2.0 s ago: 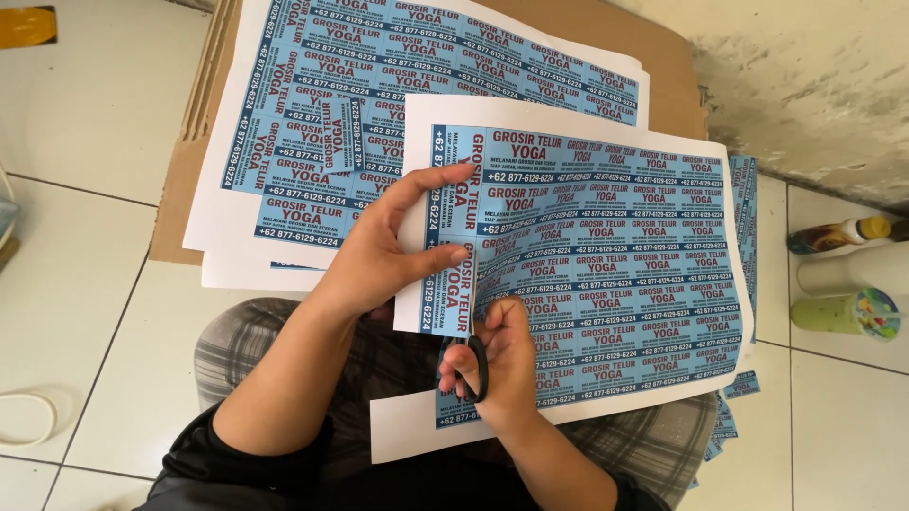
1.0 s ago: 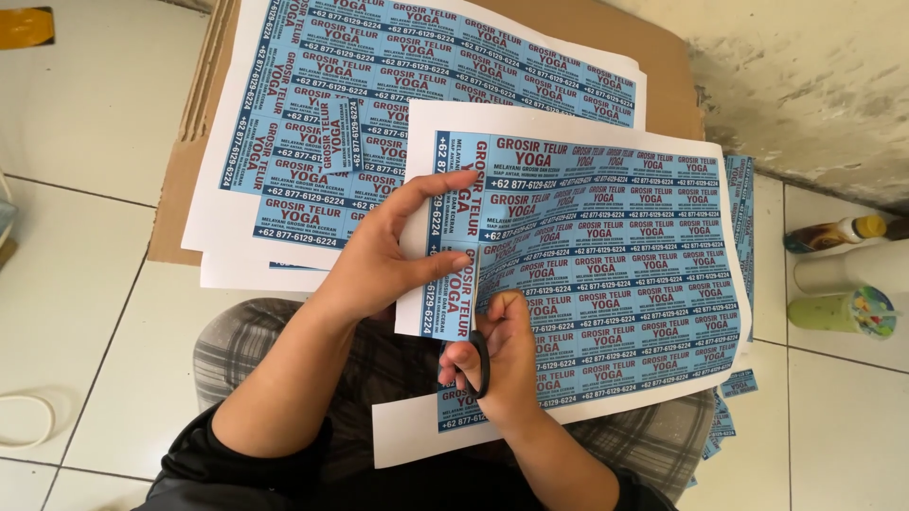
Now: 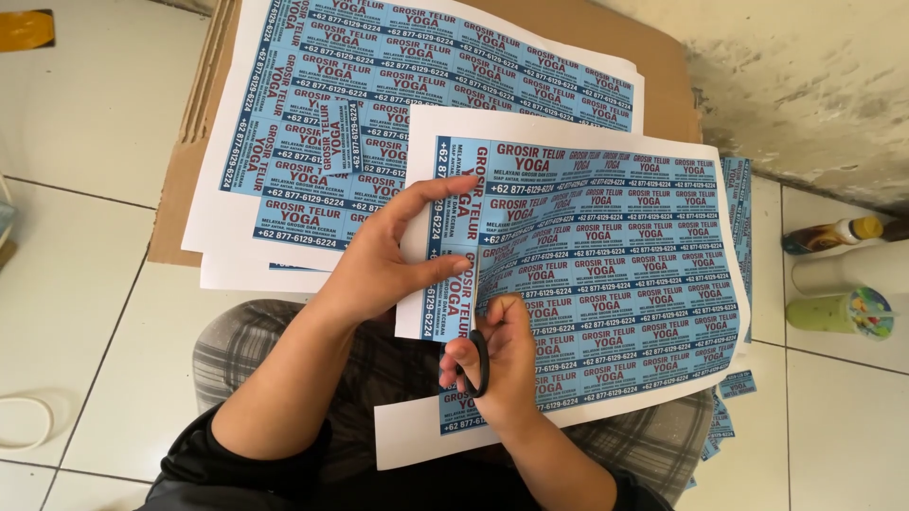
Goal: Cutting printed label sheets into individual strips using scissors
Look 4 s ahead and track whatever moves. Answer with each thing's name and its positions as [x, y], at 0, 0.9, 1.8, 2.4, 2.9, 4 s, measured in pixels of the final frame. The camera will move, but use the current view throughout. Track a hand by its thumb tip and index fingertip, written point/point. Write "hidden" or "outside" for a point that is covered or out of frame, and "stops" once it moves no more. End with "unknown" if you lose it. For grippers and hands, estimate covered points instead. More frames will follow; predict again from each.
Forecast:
black-handled scissors: [476, 345] [476, 345] [596, 333] [551, 312] [556, 281] [523, 236]
blue printed label sheet: [575, 278] [575, 280] [557, 287] [551, 270] [536, 283] [539, 266]
left hand: [468, 264]/[469, 185] [468, 262]/[469, 184] [442, 240]/[429, 154] [428, 230]/[430, 179] [425, 237]/[434, 164] [435, 235]/[429, 161]
right hand: [451, 339]/[489, 331] [450, 339]/[487, 336] [558, 338]/[582, 306] [525, 345]/[546, 298] [549, 332]/[541, 270] [534, 274]/[510, 236]

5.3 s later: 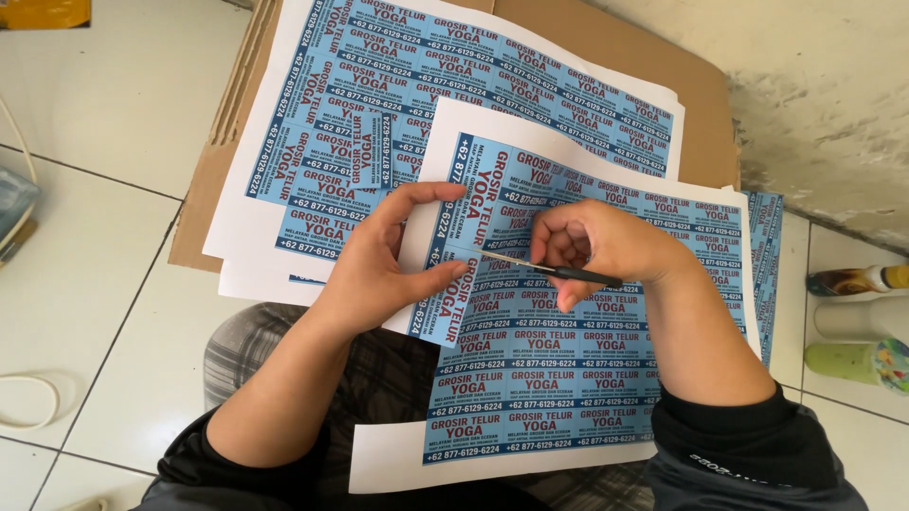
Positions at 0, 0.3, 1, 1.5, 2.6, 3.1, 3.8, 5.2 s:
black-handled scissors: [551, 271] [550, 271] [551, 270] [549, 271] [545, 273] [542, 273] [537, 275] [527, 278]
left hand: [461, 270]/[456, 193] [460, 267]/[455, 190] [461, 270]/[456, 194] [460, 275]/[454, 198] [466, 281]/[461, 204] [469, 284]/[463, 205] [471, 282]/[466, 202] [477, 290]/[473, 211]
right hand: [554, 315]/[539, 263] [554, 315]/[539, 264] [556, 314]/[541, 264] [550, 319]/[538, 262] [549, 326]/[536, 265] [545, 324]/[535, 267] [541, 326]/[532, 268] [530, 329]/[519, 272]

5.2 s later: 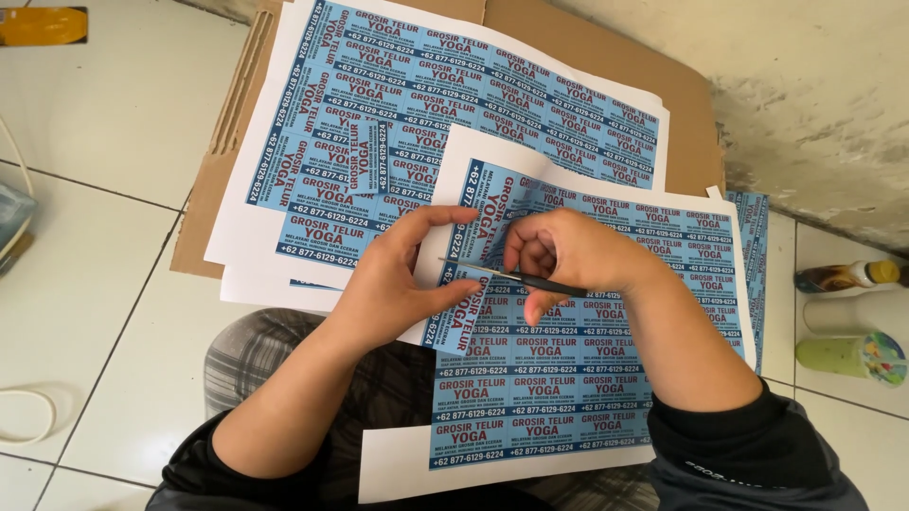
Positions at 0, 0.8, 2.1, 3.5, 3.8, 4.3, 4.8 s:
black-handled scissors: [521, 278] [523, 265] [528, 259] [612, 251] [585, 304] [607, 313] [663, 280]
blue printed label sheet: [568, 324] [572, 318] [592, 312] stops
single blue label with white margin: hidden hidden [470, 285] [473, 277] [501, 294] [514, 269] [576, 263]
left hand: [473, 290]/[468, 214] [471, 281]/[468, 206] [463, 258]/[469, 214] [451, 250]/[442, 215] [478, 265]/[466, 243] [465, 253]/[453, 257] [522, 329]/[518, 237]
right hand: [525, 328]/[513, 273] [531, 312]/[517, 262] [531, 300]/[521, 260] [558, 273]/[591, 221] [531, 315]/[563, 278] [557, 324]/[581, 286] [603, 290]/[638, 254]

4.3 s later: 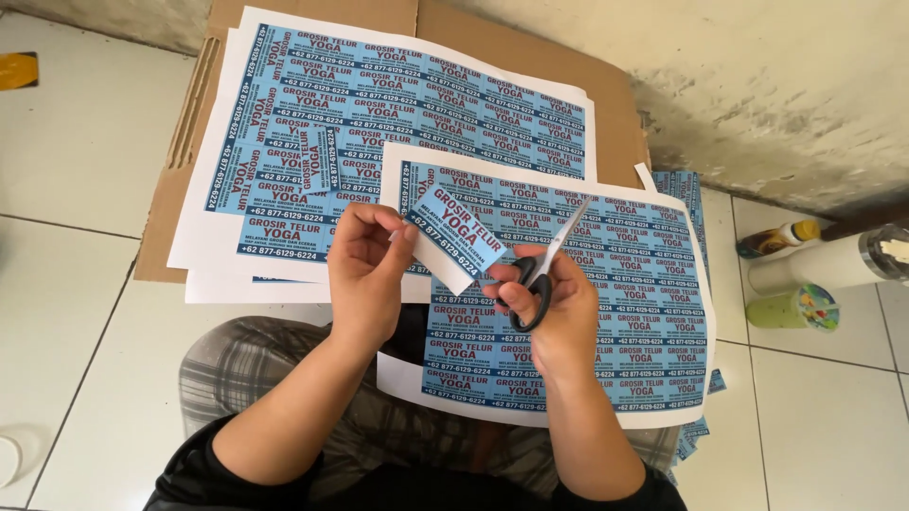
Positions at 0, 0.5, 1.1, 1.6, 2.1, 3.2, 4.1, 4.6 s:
black-handled scissors: [541, 270] [589, 238] [571, 235] [541, 242] [525, 270] [481, 305] stops
single blue label with white margin: [454, 238] [510, 229] [484, 223] [486, 232] [444, 205] [454, 212] stops
left hand: [408, 229]/[397, 232] [467, 292]/[453, 208] [475, 224]/[468, 217] [474, 252]/[481, 225] [437, 235]/[427, 199] [456, 251]/[440, 201] stops
right hand: [497, 284]/[519, 251] [539, 253]/[566, 218] [527, 238]/[554, 215] [497, 242]/[525, 220] [493, 285]/[520, 258] [456, 328]/[481, 296] stops

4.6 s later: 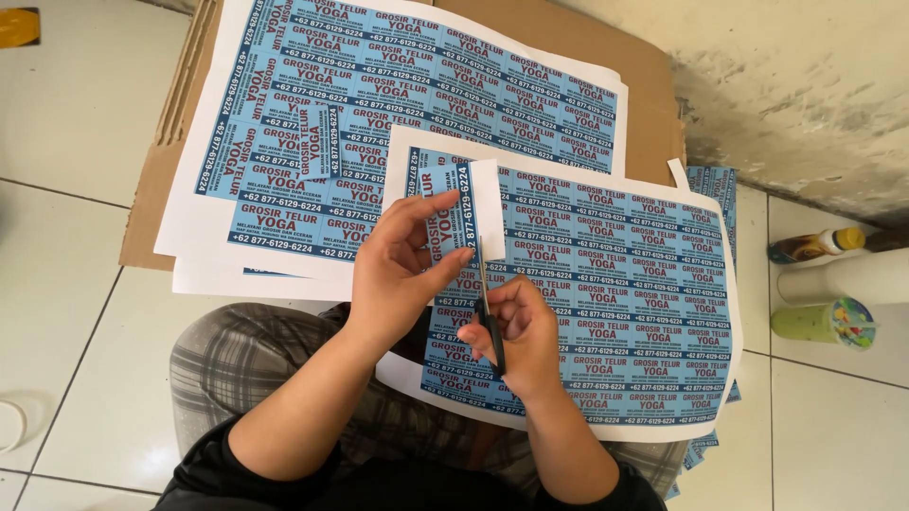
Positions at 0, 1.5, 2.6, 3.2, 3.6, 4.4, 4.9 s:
single blue label with white margin: [462, 212] [461, 213] [467, 219] [474, 225] [480, 232] [487, 240] [487, 240]
left hand: [460, 255]/[445, 201] [452, 249]/[444, 207] [462, 254]/[455, 209] [468, 260]/[461, 215] [472, 268]/[467, 222] [478, 275]/[473, 230] [479, 276]/[474, 231]
right hand: [457, 332]/[485, 303] [458, 326]/[484, 305] [462, 328]/[489, 305] [466, 330]/[491, 305] [467, 331]/[492, 303] [476, 328]/[497, 303] [473, 325]/[496, 304]

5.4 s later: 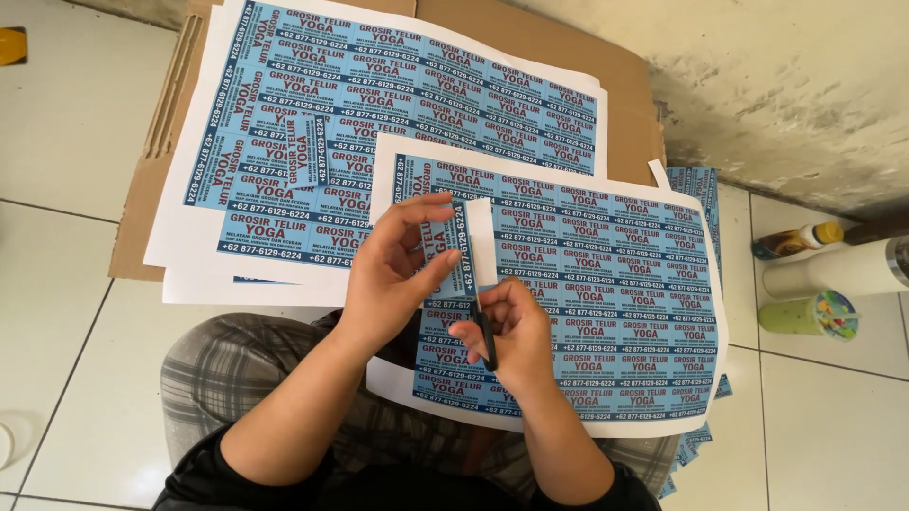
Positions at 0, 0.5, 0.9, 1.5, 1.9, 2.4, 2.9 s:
single blue label with white margin: [459, 247] [461, 262] [461, 263] [461, 262] [473, 274] stops
left hand: [453, 256]/[447, 215] [458, 266]/[454, 221] [458, 266]/[455, 221] [457, 265]/[453, 221] [466, 280]/[468, 235] stops

